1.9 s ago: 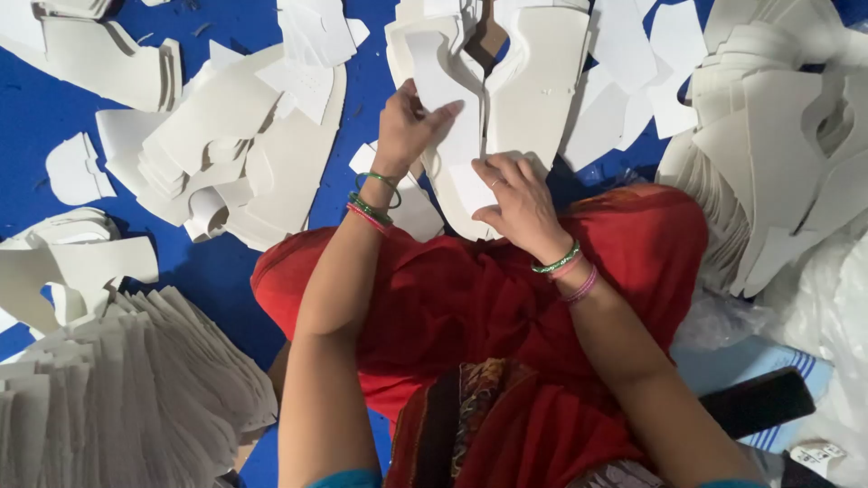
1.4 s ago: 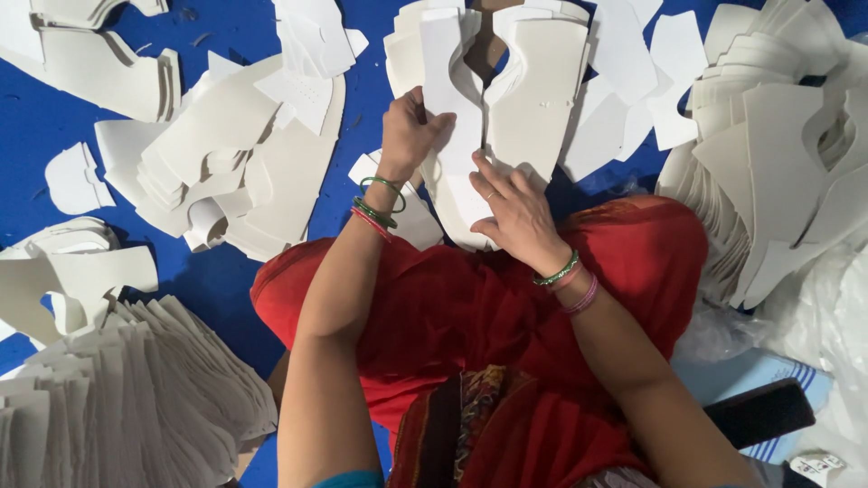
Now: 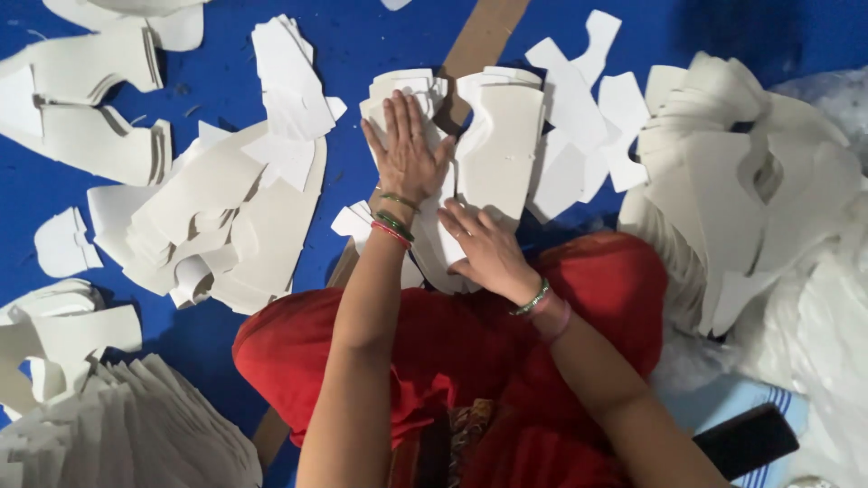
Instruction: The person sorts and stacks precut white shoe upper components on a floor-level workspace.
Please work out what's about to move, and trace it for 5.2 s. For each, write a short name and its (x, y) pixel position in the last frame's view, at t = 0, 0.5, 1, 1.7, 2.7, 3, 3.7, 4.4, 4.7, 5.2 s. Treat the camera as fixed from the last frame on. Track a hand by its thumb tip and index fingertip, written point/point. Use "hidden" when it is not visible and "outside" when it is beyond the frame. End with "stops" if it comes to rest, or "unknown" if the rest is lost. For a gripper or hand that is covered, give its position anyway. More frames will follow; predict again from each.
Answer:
white curved side reinforcement piece: (431, 169) (429, 147) stops
white curved side reinforcement piece: (623, 129) (623, 129) (635, 92) (686, 71) (497, 321) (471, 194) (560, 308) (562, 160) (573, 147) (508, 143)
white curved side reinforcement piece: hidden hidden hidden hidden hidden (485, 246) (607, 163) (631, 154) stops
left hand: (451, 138)/(407, 96) (425, 195)/(414, 200) (442, 204)/(409, 164) (493, 200)/(474, 141) (507, 263)/(513, 250) (474, 210)/(472, 203) (526, 291)/(533, 277) (492, 235)/(484, 184) (457, 236)/(468, 220) (457, 240)/(467, 230)
right hand: (454, 267)/(443, 212) (556, 121)/(559, 110) (581, 117)/(609, 93) (657, 122)/(669, 107) (602, 148)/(585, 146) (513, 201)/(500, 204) (664, 136)/(654, 136) (553, 160)/(558, 145) (569, 146)/(584, 126) (516, 148)/(529, 115)

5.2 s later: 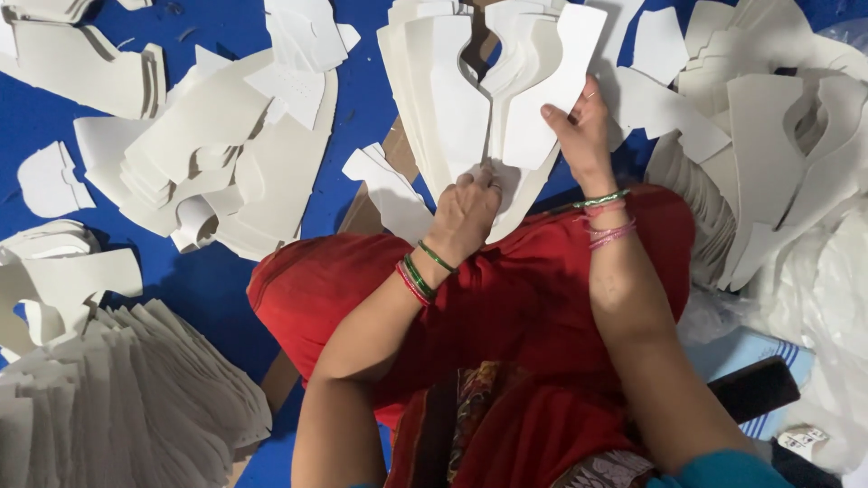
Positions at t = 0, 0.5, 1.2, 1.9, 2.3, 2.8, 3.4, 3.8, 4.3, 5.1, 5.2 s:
white curved side reinforcement piece: (549, 98) (536, 99) (541, 97) (522, 100) (524, 104) (517, 106) (519, 78) (519, 78) (519, 78) hidden hidden
cream shoe upper with white toe patch: (791, 176) (791, 176) (791, 176) (791, 176) (791, 176) (791, 176) (791, 176) (791, 176) (802, 172) (485, 105) (455, 123)
left hand: (478, 206)/(487, 195) (477, 205)/(492, 189) (479, 202)/(492, 187) (512, 202)/(514, 166) (505, 204)/(510, 165) (506, 200)/(513, 161) (469, 149)/(472, 118) (500, 166)/(457, 108) (500, 137)/(481, 91) (441, 109)/(399, 60) (423, 138)/(394, 78)
right hand: (544, 106)/(559, 71) (534, 109)/(545, 77) (540, 106)/(551, 73) (528, 99)/(539, 65) (551, 56)/(550, 32) (549, 61)/(543, 36) (547, 89)/(573, 50) (496, 117)/(521, 61) (745, 199)/(767, 203) (518, 124)/(539, 76) (486, 143)/(511, 96)

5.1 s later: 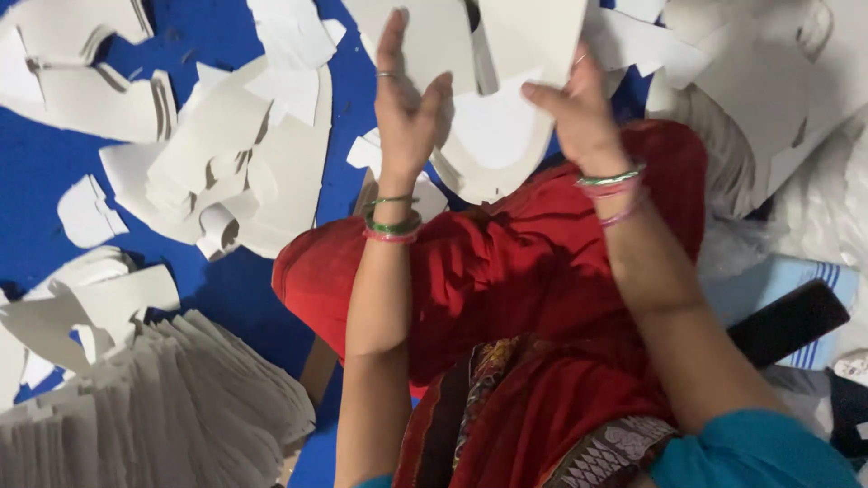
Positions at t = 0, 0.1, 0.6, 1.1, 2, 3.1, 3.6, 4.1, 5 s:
cream shoe upper with white toe patch: (486, 68) (460, 93) (477, 105) (481, 90) stops
white curved side reinforcement piece: (376, 160) (376, 160) (403, 169) (351, 152) (399, 98) (430, 90) (430, 91) (429, 91) (436, 76)
left hand: (446, 81)/(396, 31) (431, 114)/(396, 55) (395, 142)/(360, 129) (346, 119)/(325, 93) (374, 99)/(349, 67) (440, 106)/(422, 105) (443, 110)/(419, 107) (443, 86)/(426, 77) (411, 25)/(403, 19)
right hand: (525, 90)/(544, 36) (494, 114)/(517, 63) (505, 119)/(559, 67) (489, 134)/(498, 95) (394, 151)/(380, 135) (468, 176)/(467, 144) (466, 180)/(462, 133) (467, 185)/(460, 139) (475, 180)/(465, 138)

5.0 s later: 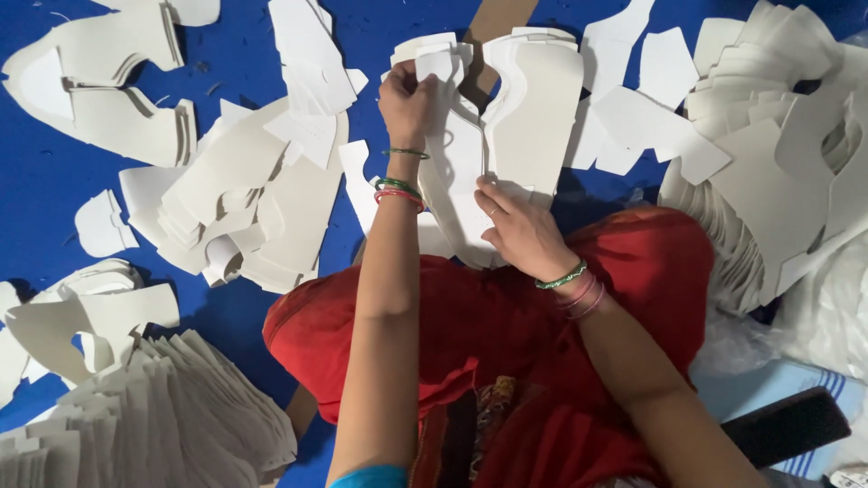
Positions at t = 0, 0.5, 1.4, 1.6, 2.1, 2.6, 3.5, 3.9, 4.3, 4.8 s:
white curved side reinforcement piece: (660, 131) (660, 131) (660, 131) (624, 98) (636, 77) (604, 123) (529, 117) stops
left hand: (432, 79)/(425, 73) (431, 80)/(421, 73) (632, 443)/(722, 400) (665, 433)/(713, 388) (620, 411)/(605, 382) (505, 196)/(485, 197) (490, 240)/(497, 210) (493, 241)/(501, 214) (493, 242)/(501, 219) (520, 222)/(511, 180)
right hand: (487, 237)/(479, 196) (486, 239)/(480, 196) (595, 126)/(607, 107) (621, 92)/(638, 76) (655, 59)/(643, 74) (595, 137)/(599, 127) (534, 137)/(544, 112) stops

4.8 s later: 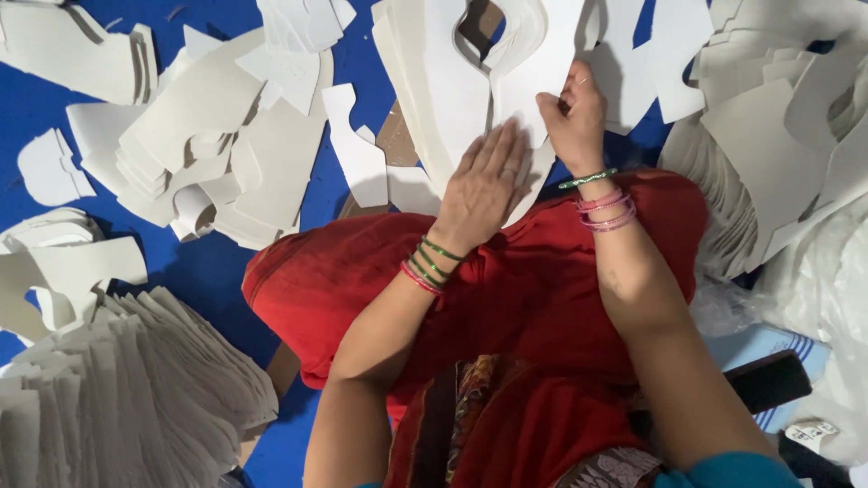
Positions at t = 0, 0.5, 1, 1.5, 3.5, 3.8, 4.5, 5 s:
white curved side reinforcement piece: (536, 75) (532, 60) (530, 65) (517, 56) hidden hidden hidden hidden
cream shoe upper with white toe patch: (791, 163) (791, 163) (791, 163) (791, 163) hidden (480, 102) (484, 95) (497, 100)
white curved side reinforcement piece: (355, 146) (355, 146) (355, 146) (355, 146) (355, 146) (355, 146) (358, 117) (363, 106)
left hand: (523, 181)/(517, 135) (510, 173)/(512, 123) (509, 174)/(516, 120) (511, 179)/(509, 122) (532, 77)/outside (428, 108)/(413, 45) (377, 136)/(335, 117) (353, 74)/(340, 61)
right hand: (540, 93)/(554, 66) (561, 17)/outside (561, 24)/outside (496, 70)/(542, 17) unknown

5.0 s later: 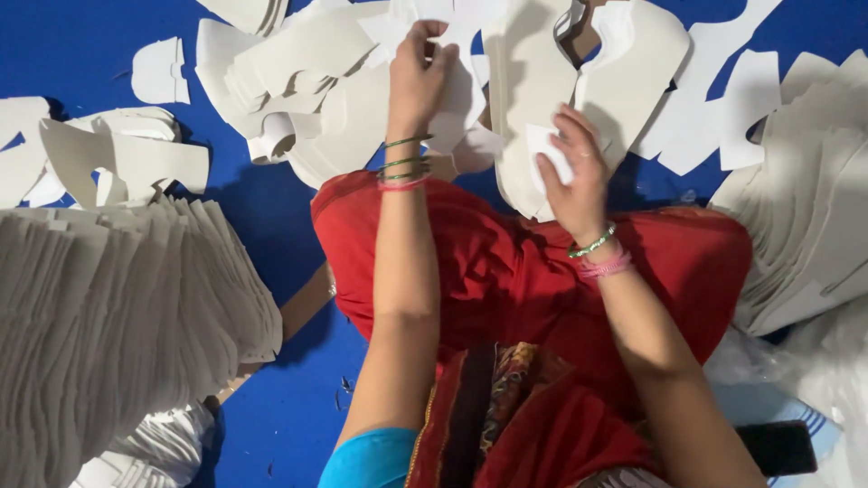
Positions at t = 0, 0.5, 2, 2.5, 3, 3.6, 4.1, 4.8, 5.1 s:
white curved side reinforcement piece: (454, 81) (493, 132) (428, 67) (530, 59) (554, 62) (552, 68) (554, 65) stops
left hand: (452, 50)/(444, 35) (495, 83)/(484, 48) (468, 104)/(472, 78) (521, 64)/(493, 84) (541, 71)/(528, 59) (538, 79)/(527, 59) (538, 80)/(516, 28) (544, 60)/(531, 39) (542, 56)/(530, 47)
right hand: (541, 154)/(558, 116) (499, 141)/(493, 111) (518, 106)/(498, 96) (575, 112)/(573, 102) (549, 159)/(561, 127) (544, 166)/(556, 119) (543, 170)/(550, 119) stops

